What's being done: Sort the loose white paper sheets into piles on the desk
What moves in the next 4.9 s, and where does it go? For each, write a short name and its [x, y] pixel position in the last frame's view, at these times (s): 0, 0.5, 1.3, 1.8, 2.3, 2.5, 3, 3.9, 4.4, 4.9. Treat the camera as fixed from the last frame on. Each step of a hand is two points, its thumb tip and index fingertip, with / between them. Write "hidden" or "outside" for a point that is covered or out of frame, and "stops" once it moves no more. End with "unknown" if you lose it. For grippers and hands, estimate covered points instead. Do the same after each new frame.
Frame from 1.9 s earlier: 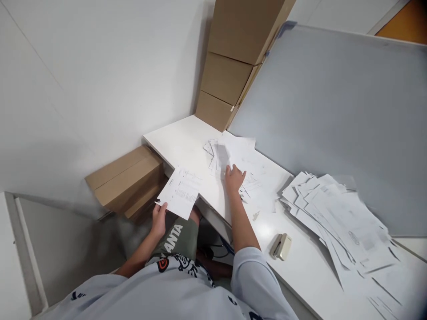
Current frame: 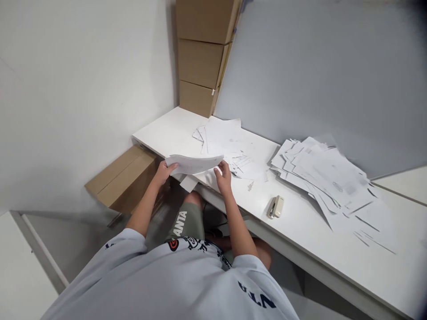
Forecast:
bunch of white paper sheets: [194, 164] [217, 166] [280, 239] [277, 236] [281, 225] [285, 220] [279, 214] [276, 225] [406, 215] [335, 172]
left hand: [179, 164]/[178, 161] [203, 150]/[199, 153] [212, 183]/[225, 178] [213, 180]/[227, 174] [212, 180]/[228, 174] [212, 180]/[228, 174] [280, 190]/[284, 177] [288, 197]/[287, 187] [213, 170]/[215, 160] [216, 172]/[216, 162]
right hand: [216, 169]/[219, 159] [232, 178]/[230, 176] [301, 264]/[300, 258] [297, 257]/[295, 250] [297, 247]/[297, 242] [299, 243]/[300, 238] [293, 233]/[292, 229] [291, 241]/[291, 238] [394, 241]/[399, 251] [336, 203]/[355, 198]

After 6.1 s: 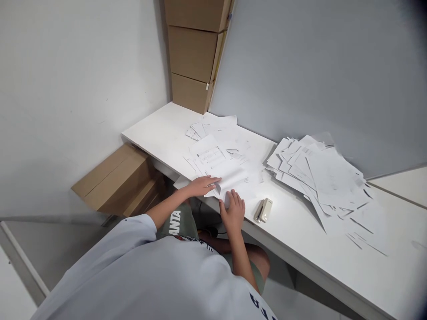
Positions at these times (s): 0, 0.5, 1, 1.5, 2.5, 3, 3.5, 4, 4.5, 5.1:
bunch of white paper sheets: [230, 180] [230, 184] [229, 181] [222, 179] [227, 187] [228, 183] [231, 183] [312, 210] [244, 194] [259, 212]
left hand: [216, 186]/[221, 179] [208, 174]/[203, 159] [202, 165]/[197, 160] [199, 168]/[206, 168] [208, 169]/[210, 159] [210, 168]/[208, 157] [208, 157]/[208, 152] [207, 140]/[205, 133] [222, 194]/[225, 191] [241, 205]/[238, 197]
right hand: [222, 199]/[227, 191] [225, 200]/[228, 195] [236, 199]/[233, 197] [229, 200]/[229, 195] [221, 208]/[217, 193] [225, 205]/[220, 194] [226, 202]/[221, 192] [301, 227]/[323, 224] [267, 223]/[278, 211] [284, 249]/[272, 243]

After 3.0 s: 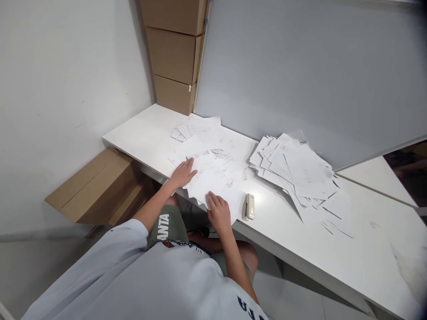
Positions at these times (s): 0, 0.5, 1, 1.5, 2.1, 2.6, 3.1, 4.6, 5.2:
bunch of white paper sheets: [213, 185] [216, 185] [286, 206] [226, 195] [240, 212] [240, 217] [239, 222] [223, 194] [238, 192]
left hand: [196, 170]/[194, 160] [193, 160]/[194, 155] [191, 144]/[189, 136] [205, 197]/[209, 193] [222, 207]/[220, 198] [221, 211]/[218, 202] [224, 210]/[219, 200] [217, 187]/[213, 180] [228, 188]/[224, 182]
right hand: [211, 207]/[206, 196] [212, 203]/[206, 194] [277, 223]/[296, 218] [247, 222]/[258, 210] [264, 246]/[253, 241] [278, 248]/[258, 242] [279, 248]/[262, 235] [249, 242]/[246, 221] [260, 230]/[251, 221]

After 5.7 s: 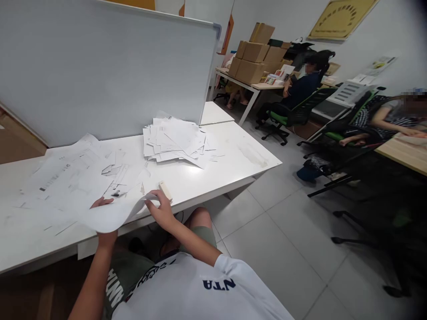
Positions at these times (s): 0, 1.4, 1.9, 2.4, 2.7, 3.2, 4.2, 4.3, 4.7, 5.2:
beige stapler: [165, 191] [165, 191] [164, 196] [164, 201] [163, 200] [164, 200] [169, 202] [169, 202] [167, 203] [164, 205]
bunch of white paper sheets: [120, 213] [172, 208] [176, 204] [182, 230] [184, 224] [190, 217] [185, 208] [184, 207] [184, 209] [180, 215]
left hand: [115, 206]/[103, 201] [150, 211]/[151, 203] [167, 199]/[167, 186] [170, 202]/[169, 188] [171, 204]/[169, 186] [171, 202]/[169, 185] [172, 199]/[173, 187] [173, 200]/[174, 188] [176, 204]/[175, 190] [173, 206]/[174, 193]
right hand: [148, 200]/[147, 197] [194, 204]/[192, 201] [192, 199]/[189, 195] [195, 217]/[186, 211] [196, 210]/[190, 205] [203, 208]/[198, 200] [201, 205]/[200, 197] [199, 203]/[199, 196] [199, 205]/[199, 198] [196, 213]/[197, 207]

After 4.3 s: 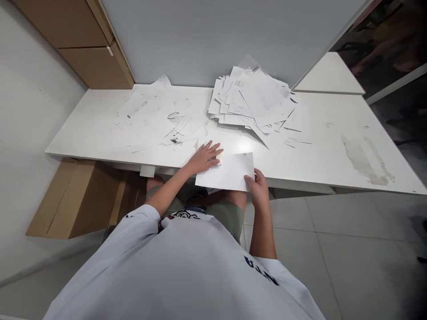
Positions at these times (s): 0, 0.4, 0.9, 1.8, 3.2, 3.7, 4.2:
beige stapler: [218, 160] [216, 160] [214, 161] [209, 153] [177, 132] hidden hidden
bunch of white paper sheets: [226, 172] [224, 174] [217, 177] [227, 165] [209, 155] [205, 150] [202, 146]
left hand: [221, 160]/[224, 150] [221, 166]/[225, 153] [217, 166]/[223, 155] [214, 148]/[210, 134] [182, 131]/[174, 116] unknown
right hand: [246, 176]/[247, 169] [244, 177]/[246, 171] [237, 183]/[240, 178] [250, 162]/[248, 156] [245, 186]/[237, 164] [232, 185]/[248, 149] [205, 177]/[214, 158]

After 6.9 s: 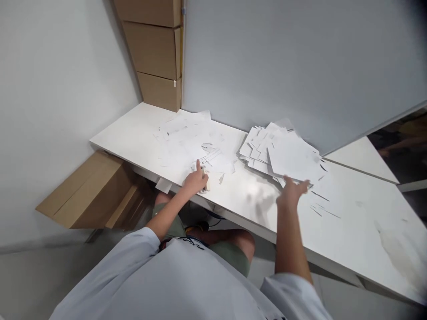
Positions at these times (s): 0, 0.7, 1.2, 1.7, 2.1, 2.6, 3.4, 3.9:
beige stapler: [202, 176] [196, 183] stops
white paper sheets: hidden [184, 147] [200, 153] [205, 154] [203, 150] [199, 148] [198, 145] [192, 145]
left hand: [207, 175]/[198, 161] [186, 164]/[179, 155] [189, 166]/[188, 157] [190, 168]/[193, 159] [189, 167]/[192, 157] [188, 168]/[193, 157] [189, 167]/[190, 154] [181, 160]/[180, 145]

